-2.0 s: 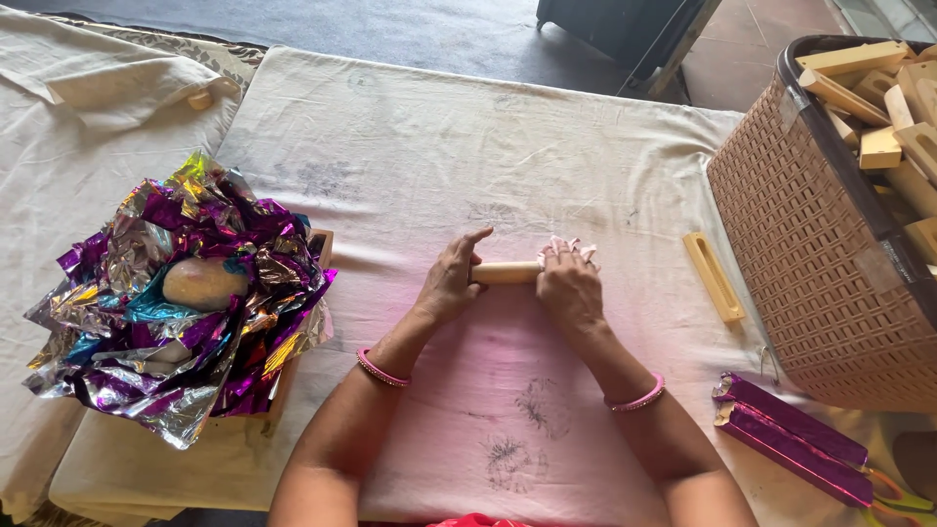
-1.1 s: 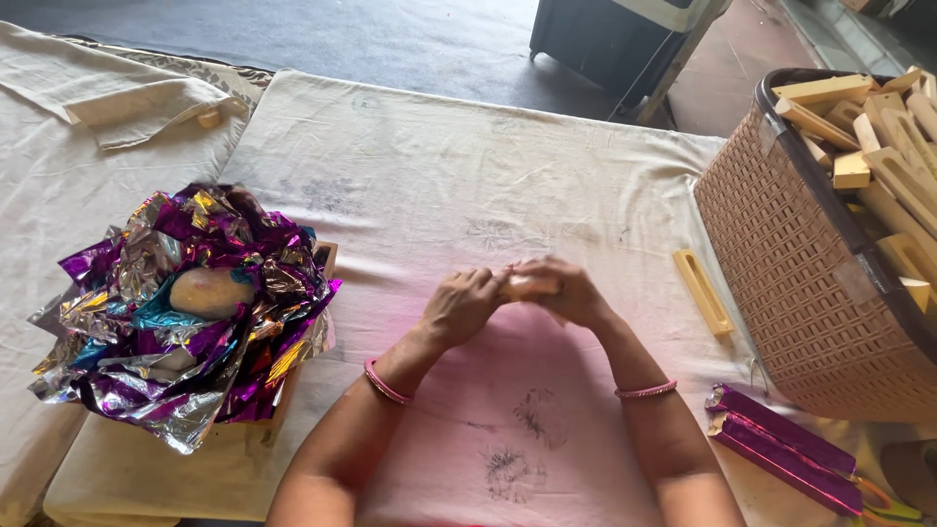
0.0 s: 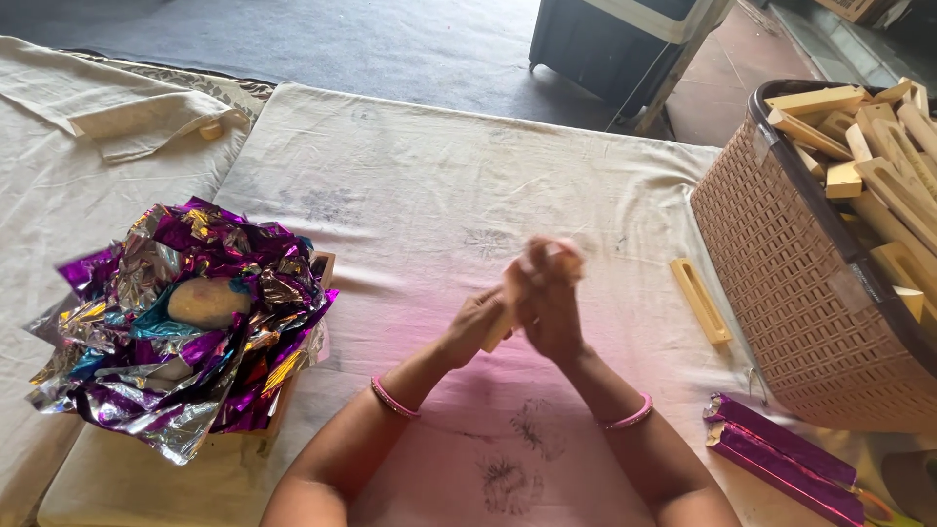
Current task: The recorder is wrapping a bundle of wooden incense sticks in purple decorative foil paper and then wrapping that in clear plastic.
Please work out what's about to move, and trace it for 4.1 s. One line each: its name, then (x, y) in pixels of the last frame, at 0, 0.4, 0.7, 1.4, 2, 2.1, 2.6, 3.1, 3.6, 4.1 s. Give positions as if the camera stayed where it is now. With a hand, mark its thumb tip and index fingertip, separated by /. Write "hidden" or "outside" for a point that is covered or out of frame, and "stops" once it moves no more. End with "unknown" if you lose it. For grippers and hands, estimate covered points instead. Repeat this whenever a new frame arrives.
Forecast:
pale rounded wooden block: (511, 305) (525, 287) (484, 271) (501, 300) (498, 298) (496, 290) (495, 326) (486, 294) (475, 289) (472, 297)
light pink cloth: (540, 274) (536, 289) (491, 310) (512, 289) (523, 289) (531, 289) (528, 282) (505, 268) (574, 272) (593, 291)
left hand: (504, 293)/(522, 283) (519, 305)/(524, 275) (477, 273)/(478, 248) (490, 309)/(477, 277) (483, 315)/(473, 253) (486, 307)/(471, 250) (496, 289)/(509, 279) (485, 276)/(491, 251) (492, 288)/(496, 270) (477, 309)/(502, 287)
right hand: (513, 290)/(512, 264) (567, 269)/(525, 257) (487, 319)/(471, 297) (501, 297)/(493, 268) (501, 295)/(500, 270) (513, 292)/(512, 274) (513, 293)/(525, 256) (506, 291)/(483, 275) (573, 271)/(567, 252) (524, 292)/(518, 262)

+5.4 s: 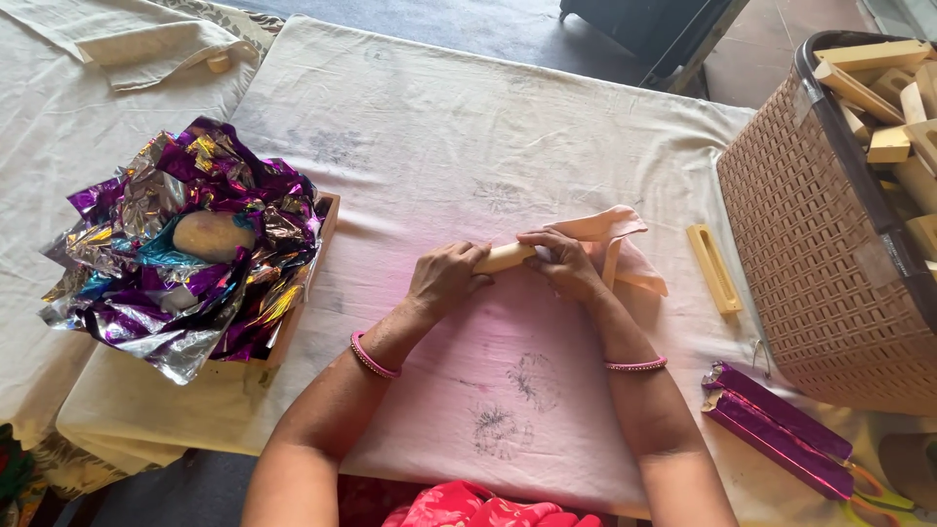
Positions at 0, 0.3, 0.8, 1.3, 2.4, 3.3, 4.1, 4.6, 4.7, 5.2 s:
pale rounded wooden block: (488, 262) (485, 261) (478, 265) (477, 266) (485, 267) (485, 267) (541, 249) (499, 270) (498, 275) (494, 289)
purple and silver foil sheet: hidden hidden hidden hidden (302, 277) (381, 278) (409, 248) (491, 263) stops
left hand: (494, 284)/(489, 244) (492, 285)/(488, 243) (506, 304)/(497, 263) (242, 260)/(257, 239) (289, 279)/(297, 258) (376, 319)/(360, 274) (441, 293)/(450, 257) (504, 326)/(514, 317) (494, 327)/(495, 322) (481, 305)/(483, 278)
right hand: (524, 263)/(517, 239) (528, 255)/(522, 233) (542, 249)/(538, 248) (409, 300)/(404, 296) (330, 285)/(322, 279) (441, 291)/(427, 283) (554, 260)/(552, 230) (519, 292)/(517, 266) (520, 294)/(516, 269) (520, 307)/(517, 279)

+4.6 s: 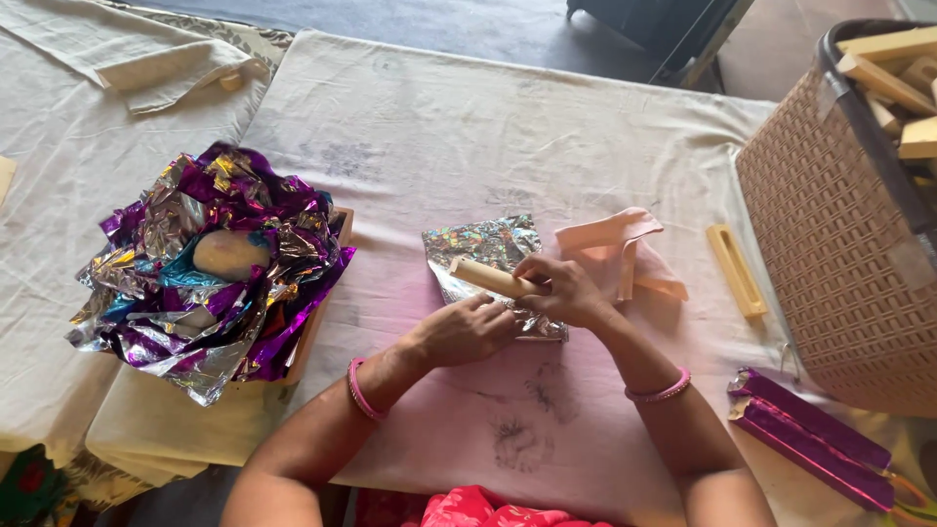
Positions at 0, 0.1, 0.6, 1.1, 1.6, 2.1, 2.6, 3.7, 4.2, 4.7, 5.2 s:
pale rounded wooden block: (499, 281) (499, 286) (494, 301) (513, 299) (509, 304) (507, 306) (506, 305) (509, 306) hidden hidden hidden
purple and silver foil sheet: (492, 274) (493, 275) (488, 280) (487, 279) (486, 276) (487, 274) (488, 271) (494, 278) (495, 313) stops
left hand: (505, 337)/(516, 328) (496, 339)/(496, 333) (482, 318)/(483, 290) (489, 324)/(503, 296) (493, 333)/(501, 302) (480, 344)/(493, 293) (455, 328)/(465, 302) (497, 321)/(495, 305) (495, 329)/(489, 310) (504, 339)/(501, 302) (502, 335)/(493, 307)
right hand: (521, 302)/(518, 276) (522, 305)/(517, 279) (521, 318)/(518, 289) (553, 344)/(540, 324) (560, 324)/(558, 302) (568, 317)/(565, 300) (568, 318)/(563, 304) (562, 321)/(559, 310) (557, 319)/(556, 303) (538, 324)/(531, 306) (527, 337)/(525, 296)

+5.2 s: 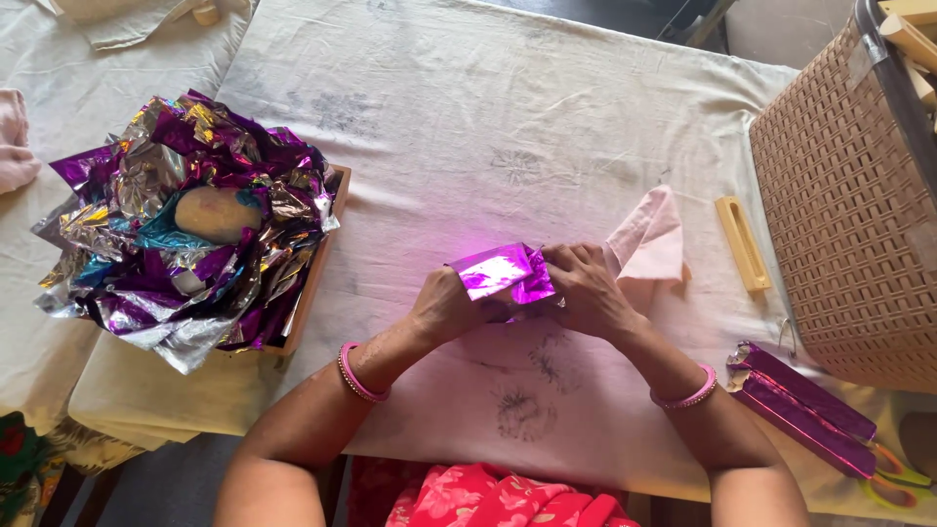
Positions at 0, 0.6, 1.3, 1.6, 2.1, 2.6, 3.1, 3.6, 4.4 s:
purple and silver foil sheet: (502, 278) (504, 269) (498, 272) (500, 272) (504, 272) (493, 263) (498, 263) (509, 249) (508, 247)
left hand: (511, 306)/(502, 277) (507, 297)/(502, 257) (497, 275)/(499, 261) (497, 281)/(494, 269) (512, 303)/(500, 278) (488, 272)/(478, 270) (493, 275)/(487, 267) stops
right hand: (535, 308)/(535, 266) (534, 301)/(545, 237) (547, 296)/(551, 271) (542, 304)/(549, 286) (553, 278)/(550, 262) (550, 273)/(547, 265) (554, 265)/(537, 267) (566, 257)/(571, 239) (564, 284)/(568, 258)

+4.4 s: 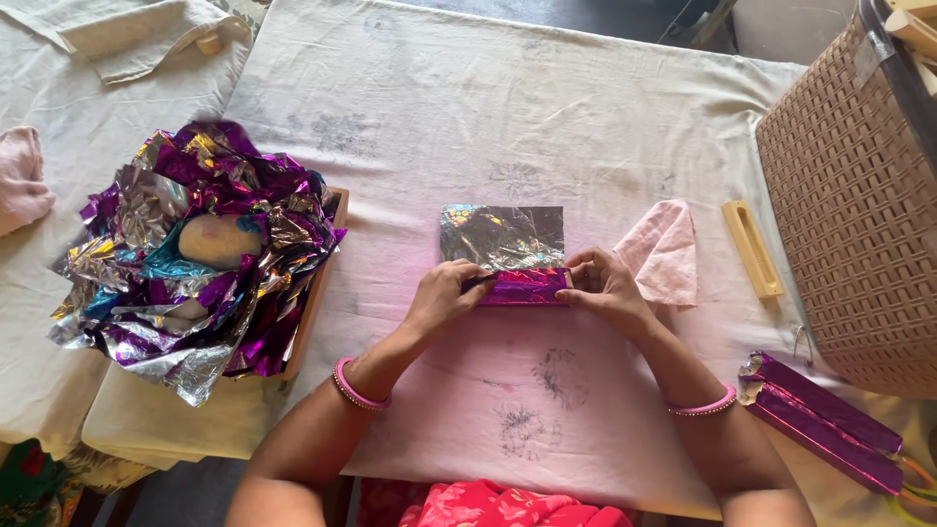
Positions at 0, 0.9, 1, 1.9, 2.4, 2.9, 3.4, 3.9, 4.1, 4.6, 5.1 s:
left hand: (492, 284)/(489, 276) (488, 273)/(490, 259) (489, 273)/(491, 258) (433, 244)/(422, 241) (467, 279)/(447, 239) (462, 281)/(448, 242) (456, 277)/(447, 238) (496, 294)/(493, 277) stops
right hand: (562, 294)/(566, 268) (585, 273)/(587, 258) (584, 268)/(586, 261) (533, 298)/(521, 275) (536, 300)/(523, 276) (533, 300)/(521, 275) (533, 301)/(522, 275) (536, 300)/(520, 272) (552, 303)/(533, 271) (545, 292)/(536, 278) (536, 295)/(535, 279)

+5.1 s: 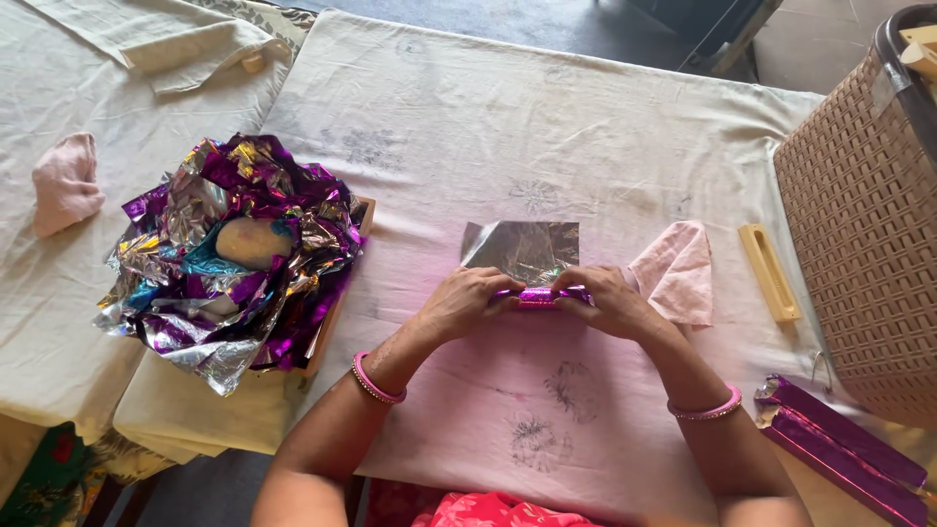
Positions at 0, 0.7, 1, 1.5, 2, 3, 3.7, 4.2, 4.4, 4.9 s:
left hand: (519, 302)/(520, 289) (509, 313)/(514, 288) (511, 317)/(516, 290) (514, 289)/(514, 270) (514, 313)/(512, 291) (509, 297)/(515, 285) (521, 303)/(516, 274) (525, 278)/(515, 252) (530, 291)/(513, 246) (525, 290)/(507, 253)
right hand: (556, 306)/(556, 290) (547, 322)/(551, 291) (546, 320)/(548, 290) (547, 298)/(546, 286) (550, 315)/(550, 292) (549, 313)/(549, 291) (554, 283)/(548, 273) (548, 289)/(546, 269) (553, 283)/(547, 266) (551, 262)/(545, 257)

